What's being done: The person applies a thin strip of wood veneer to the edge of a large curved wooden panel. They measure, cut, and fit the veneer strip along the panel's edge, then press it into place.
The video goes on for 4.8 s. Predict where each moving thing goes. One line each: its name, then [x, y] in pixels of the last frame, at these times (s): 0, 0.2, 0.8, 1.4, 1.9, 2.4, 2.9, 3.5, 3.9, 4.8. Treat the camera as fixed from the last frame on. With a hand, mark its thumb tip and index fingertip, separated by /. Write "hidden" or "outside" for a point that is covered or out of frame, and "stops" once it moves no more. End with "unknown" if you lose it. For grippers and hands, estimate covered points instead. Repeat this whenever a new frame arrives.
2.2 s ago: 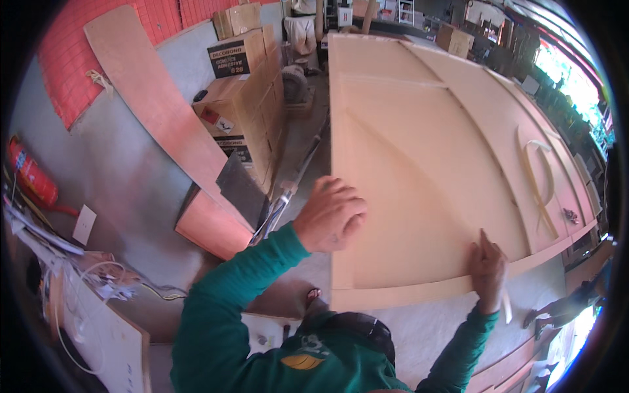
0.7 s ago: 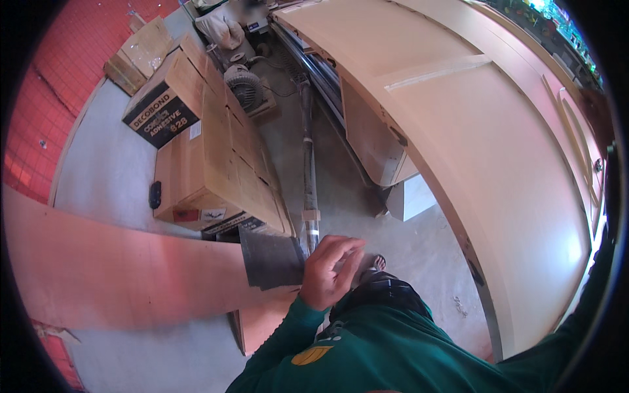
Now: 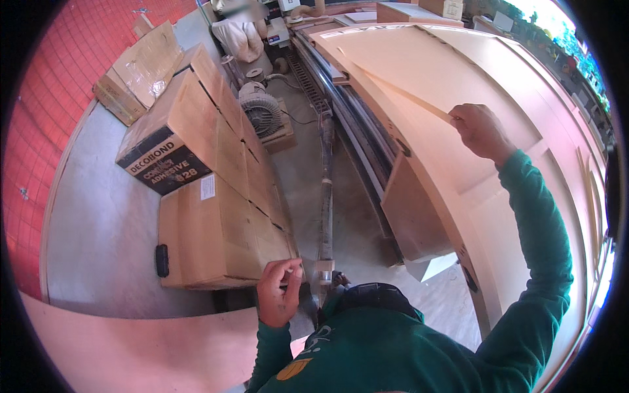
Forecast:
thin wood veneer strip: [430, 108] [409, 87] [388, 97] [362, 77] [357, 91] [349, 84] [371, 90] [371, 107] [391, 117] [378, 100]
left hand: [298, 270]/[297, 261] [283, 229]/[283, 220] [363, 96]/[364, 83] [343, 57]/[333, 54] [337, 57]/[335, 53] [332, 57]/[330, 55] [329, 51]/[326, 51] [329, 48]/[324, 48] [331, 49]/[324, 47] [326, 49]/[322, 49]
right hand: [455, 121]/[457, 123] [442, 112]/[444, 114] [421, 119]/[415, 116] [419, 125]/[412, 118] [438, 159]/[438, 151] [414, 132]/[417, 136] [381, 91]/[384, 88] [378, 104]/[378, 98] [430, 162]/[430, 147] [435, 157]/[442, 154]

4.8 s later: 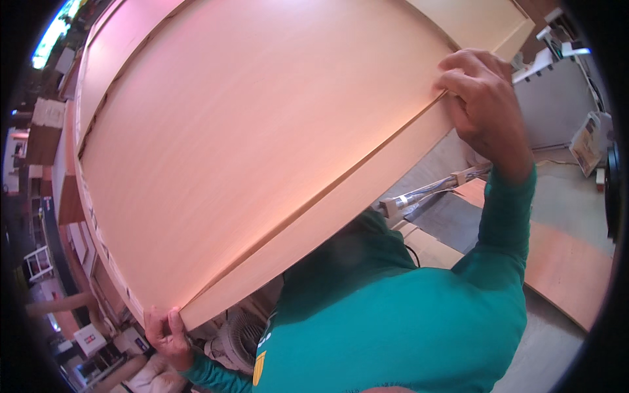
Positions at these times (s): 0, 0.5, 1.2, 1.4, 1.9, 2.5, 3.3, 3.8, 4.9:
thin wood veneer strip: [316, 197] [322, 169] [342, 176] [337, 199] [310, 278] [339, 296] [357, 308] [362, 300] [304, 212]
left hand: [172, 312]/[175, 318] [171, 308]/[174, 316] [166, 310]/[168, 321] [157, 311]/[160, 320] [142, 324]/[154, 336] [139, 333]/[149, 342] [138, 341]/[141, 344] [143, 343]/[145, 346] [180, 311]/[180, 309]
right hand: [453, 89]/[440, 78] [237, 283]/[229, 263] [387, 146]/[404, 140] [426, 145]/[428, 139] [459, 146]/[434, 127] [465, 139]/[442, 122] [462, 132]/[445, 123] [458, 113]/[438, 102] [471, 39]/[468, 47]

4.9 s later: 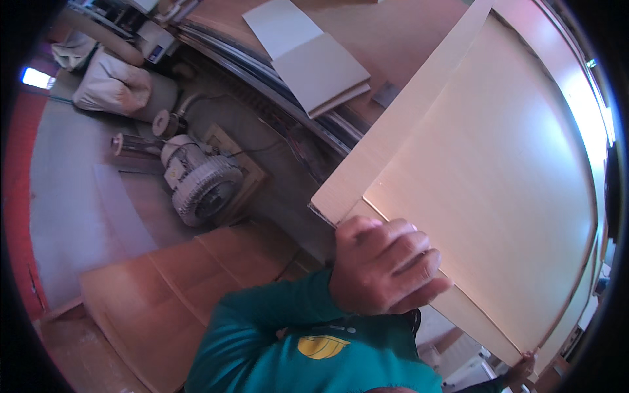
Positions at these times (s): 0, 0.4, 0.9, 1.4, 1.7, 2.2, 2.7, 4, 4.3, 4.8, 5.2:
thin wood veneer strip: [458, 290] [473, 318] [454, 347] [447, 350] [448, 348] [453, 288] [573, 289] [570, 139] [565, 121] [558, 121] [559, 109]
left hand: [441, 274]/[423, 255] [430, 301]/[425, 266] [423, 287]/[421, 257] [419, 283]/[410, 257] [417, 289]/[394, 258] [396, 250]/[385, 234] [493, 125]/[447, 97] [520, 56]/[527, 59] [503, 33]/[510, 33] [494, 22]/[485, 10] [469, 6]/outside
right hand: [541, 346]/[536, 344] [544, 351]/[534, 353] [541, 358]/[532, 363] [541, 358]/[534, 360] [541, 362]/[541, 357] [527, 344]/[524, 348] [561, 347]/[555, 345] [587, 234]/[588, 233] [586, 207]/[586, 207] [583, 212]/[583, 213] [584, 182]/[584, 177]

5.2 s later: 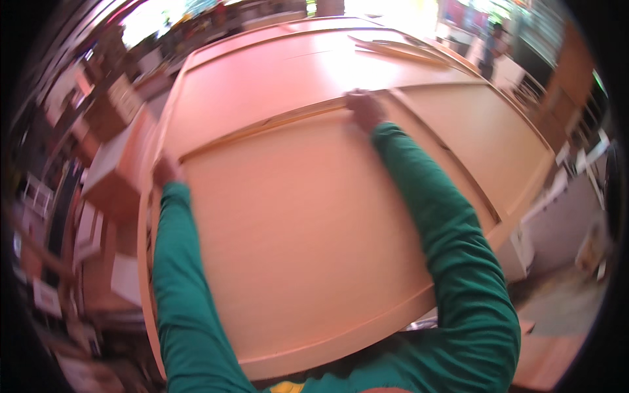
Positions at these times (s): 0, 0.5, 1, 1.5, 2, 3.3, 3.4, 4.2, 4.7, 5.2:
thin wood veneer strip: [270, 124] [280, 116] [285, 107] [287, 105] [286, 103] [275, 109] [269, 110] [281, 116] [258, 126] [259, 127]
left hand: [171, 161]/[163, 154] [166, 162]/[157, 165] [154, 162]/[151, 164] [157, 161]/[152, 163] [148, 165]/[146, 164] [148, 171]/[143, 171] [143, 174]/[136, 175] [191, 152]/[144, 165] [211, 148]/[162, 159] [208, 152]/[158, 163]
right hand: [352, 108]/[348, 105] [338, 95]/[336, 90] [344, 91]/[352, 84] [345, 91]/[349, 84] [345, 89]/[347, 84] [340, 93]/[344, 84] [335, 92]/[336, 85] [342, 101]/[348, 96] [304, 113]/[304, 102] [267, 125]/[264, 113]

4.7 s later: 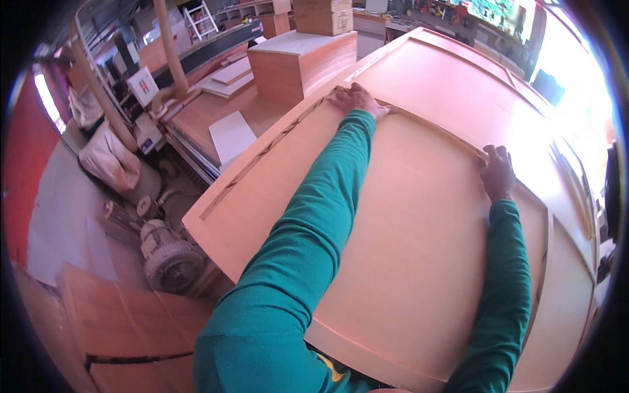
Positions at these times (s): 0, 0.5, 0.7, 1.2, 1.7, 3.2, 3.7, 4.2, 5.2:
thin wood veneer strip: [442, 132] [441, 132] [430, 125] [466, 143] [475, 141] [463, 130] [465, 135] [468, 145] [469, 143]
left hand: [392, 111]/[346, 82] [387, 112]/[340, 81] [381, 105]/[333, 78] [375, 102]/[326, 76] [365, 91]/[323, 73] [356, 84]/[329, 76] [359, 86]/[349, 76] [417, 116]/[411, 110] [408, 107]/[402, 101]
right hand: [481, 157]/[487, 150] [447, 137]/[453, 127] [443, 128]/[443, 123] [491, 156]/[490, 150] [522, 172]/[531, 178] [520, 172]/[529, 179] [520, 174]/[529, 183] [510, 182]/[518, 184] [507, 178]/[524, 182]

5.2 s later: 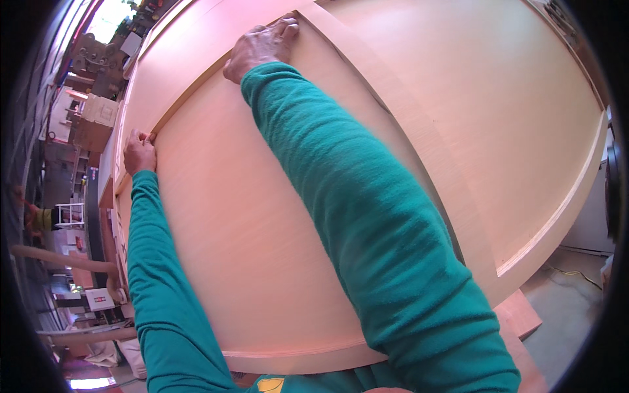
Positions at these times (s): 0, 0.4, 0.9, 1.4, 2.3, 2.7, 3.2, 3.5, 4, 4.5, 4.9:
thin wood veneer strip: [192, 88] [190, 87] [199, 86] [187, 97] [187, 103] [183, 102] [167, 118] [164, 126] [202, 82] [200, 72] [205, 76]
left hand: [149, 133]/[143, 137] [151, 129]/[143, 133] [165, 126]/[123, 166] [155, 125]/[120, 167] [149, 148]/[120, 179] [149, 149]/[118, 177] [154, 141]/[120, 170] [147, 151]/[123, 172] [145, 146]/[136, 161] [134, 154]/[131, 171] unknown
right hand: [241, 57]/[270, 26] [247, 48]/[267, 25] [256, 52]/[283, 33] [271, 42]/[305, 15] [258, 49]/[293, 25] [231, 56]/[230, 29] [172, 115]/[167, 102] [159, 122]/[159, 116] [208, 67]/[208, 59] [219, 47]/[223, 38] [230, 43]/[238, 31]

